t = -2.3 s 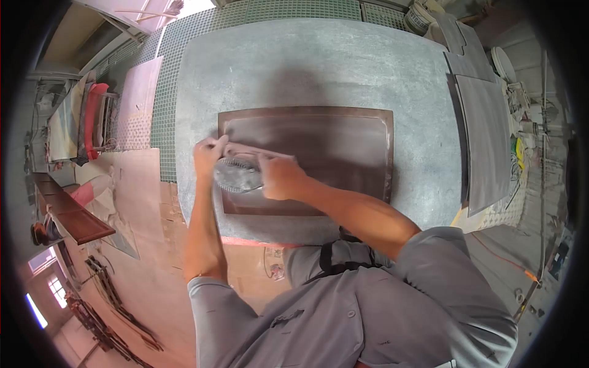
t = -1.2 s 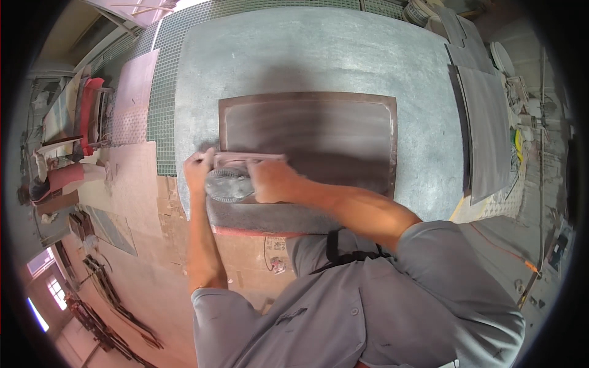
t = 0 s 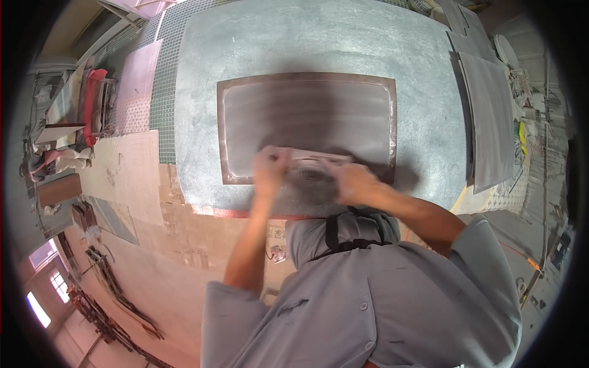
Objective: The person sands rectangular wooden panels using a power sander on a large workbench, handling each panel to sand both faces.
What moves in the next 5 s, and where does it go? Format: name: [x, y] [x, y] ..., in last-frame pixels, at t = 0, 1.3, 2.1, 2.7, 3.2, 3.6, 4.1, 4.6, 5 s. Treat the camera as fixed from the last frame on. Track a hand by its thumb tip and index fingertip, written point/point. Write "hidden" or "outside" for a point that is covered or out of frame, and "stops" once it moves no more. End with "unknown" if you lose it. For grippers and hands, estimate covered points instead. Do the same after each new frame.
gray power sander: [311, 179] [391, 104] [282, 84] [238, 185] [244, 105] [387, 85] [299, 103] [229, 163] [378, 137]
left hand: [288, 150]/[283, 159] [368, 79]/[360, 84] [262, 60]/[256, 68] [212, 159]/[213, 172] [228, 79]/[225, 88] [366, 54]/[356, 57] [279, 74]/[273, 81] [213, 127]/[211, 141] [364, 98]/[353, 102]
right hand: [341, 196]/[325, 156] [413, 117]/[407, 107] [295, 98]/[289, 77] [264, 178]/[252, 160] [271, 111]/[264, 94] [402, 107]/[400, 91] [323, 121]/[313, 94] [258, 168]/[252, 139] [390, 160]/[388, 147]

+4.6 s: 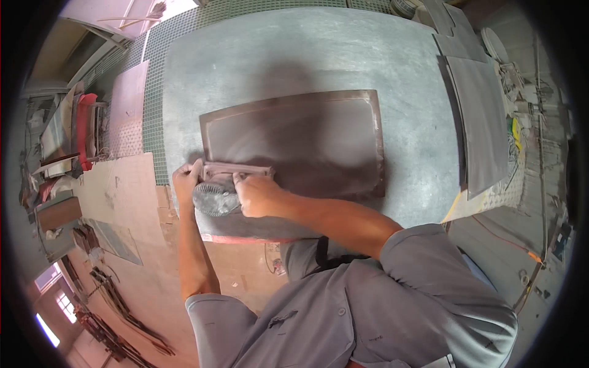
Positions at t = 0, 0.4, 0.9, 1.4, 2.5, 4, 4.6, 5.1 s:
gray power sander: [221, 193] [366, 157] [299, 199] [225, 215] [354, 185] [439, 212] stops
dark brown rectangular wooden panel: [294, 150] [294, 150] [294, 150] [294, 150] [294, 150] [295, 148] [283, 120] [316, 155]
left hand: [202, 158]/[202, 172] [349, 118]/[338, 123] [273, 168]/[269, 177] [204, 184]/[204, 196] [326, 154]/[318, 162] [302, 175]/[300, 189] [321, 89]/[263, 80] [336, 131]/[320, 102]
right hand: [249, 198]/[241, 169] [379, 179]/[376, 166] [324, 217]/[312, 176] [252, 222]/[243, 192] [376, 190]/[362, 161] [436, 232]/[439, 223] [430, 217]/[432, 217] [435, 232]/[439, 226]

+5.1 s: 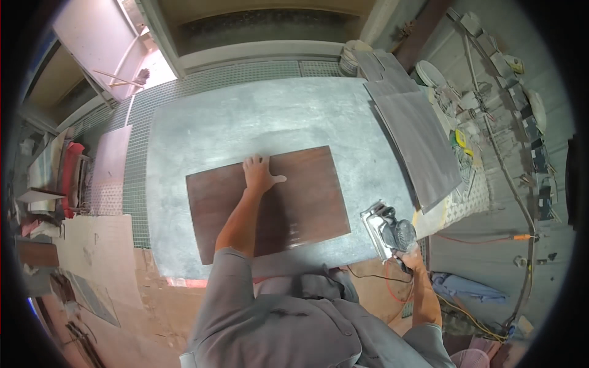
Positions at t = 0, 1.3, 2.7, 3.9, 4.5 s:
gray power sander: [390, 233] [343, 168] [343, 164] [194, 201] [342, 181]
dark brown rectangular wooden panel: [270, 203] [262, 213] stops
left hand: [283, 179]/[267, 157] [326, 151]/[318, 154] [335, 141]/[325, 144] [182, 176]/[179, 187] [328, 152]/[320, 155]
right hand: [395, 250]/[398, 243] [355, 180]/[352, 170] [355, 178]/[353, 169] [217, 206]/[213, 187] [353, 195]/[352, 187]

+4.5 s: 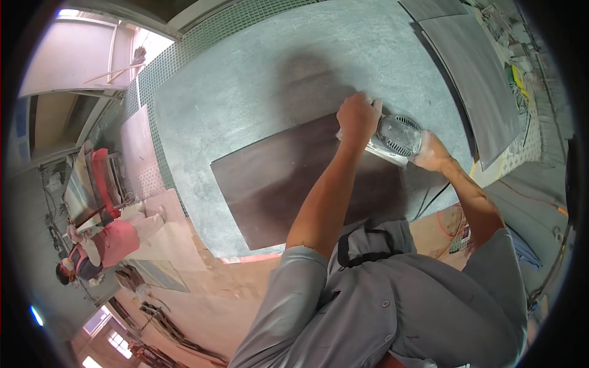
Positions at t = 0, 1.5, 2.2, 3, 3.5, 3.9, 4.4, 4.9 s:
gray power sander: [397, 137] [393, 162] [248, 235] [392, 187] [312, 233] [246, 252] [368, 224] [264, 257]
left hand: [377, 102]/[366, 104] [377, 128]/[365, 133] [224, 211]/[227, 221] [370, 163]/[361, 169] [286, 215]/[283, 224] [224, 234]/[227, 242] [340, 207]/[335, 212] [241, 240]/[242, 247]
right hand: [410, 154]/[409, 143] [405, 179]/[403, 165] [274, 236]/[258, 211] [410, 197]/[403, 178] [339, 245]/[319, 213] [264, 262]/[257, 236] [387, 229]/[369, 201] [288, 258]/[271, 237]

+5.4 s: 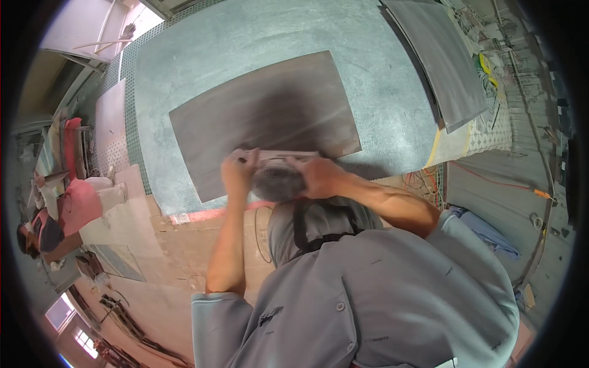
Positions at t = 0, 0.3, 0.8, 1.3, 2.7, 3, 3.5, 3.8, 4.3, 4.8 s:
gray power sander: [278, 177] [366, 146] [275, 178] [260, 175] [209, 172] [283, 121] [304, 112] [215, 164] [199, 147] [314, 70]
left hand: [258, 151]/[251, 159] [343, 122]/[334, 126] [251, 159]/[246, 168] [239, 151]/[235, 158] [191, 147]/[191, 161] [266, 91]/[255, 101] [282, 87]/[273, 97] [196, 143]/[196, 154] [181, 124]/[178, 138] [294, 48]/[284, 59]
right hand: [299, 194]/[291, 156] [383, 157]/[374, 142] [298, 193]/[284, 153] [280, 198]/[275, 153] [236, 174]/[225, 151] [307, 135]/[297, 102] [329, 122]/[316, 102] [245, 162]/[228, 142] [225, 145]/[214, 126] [338, 83]/[334, 75]

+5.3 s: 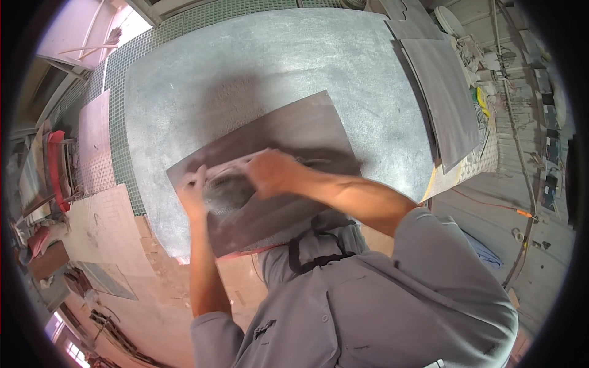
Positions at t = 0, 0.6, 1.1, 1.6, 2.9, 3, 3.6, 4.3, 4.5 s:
gray power sander: [229, 189] [255, 128] [324, 93] [205, 149] [330, 138] [323, 143] [193, 220] [287, 192] [262, 213]
left hand: [202, 169]/[202, 179] [228, 107]/[222, 120] [297, 72]/[289, 82] [178, 136]/[179, 148] [306, 105]/[297, 111] [299, 108]/[290, 115] [168, 206]/[171, 217] [246, 171]/[246, 179] [224, 196]/[226, 203]
right hand: [261, 188]/[244, 168] [280, 129]/[265, 117] [349, 101]/[345, 93] [225, 152]/[217, 141] [347, 155]/[343, 142] [341, 158]/[338, 144] [212, 229]/[200, 209] [308, 203]/[299, 181] [286, 217]/[262, 194]

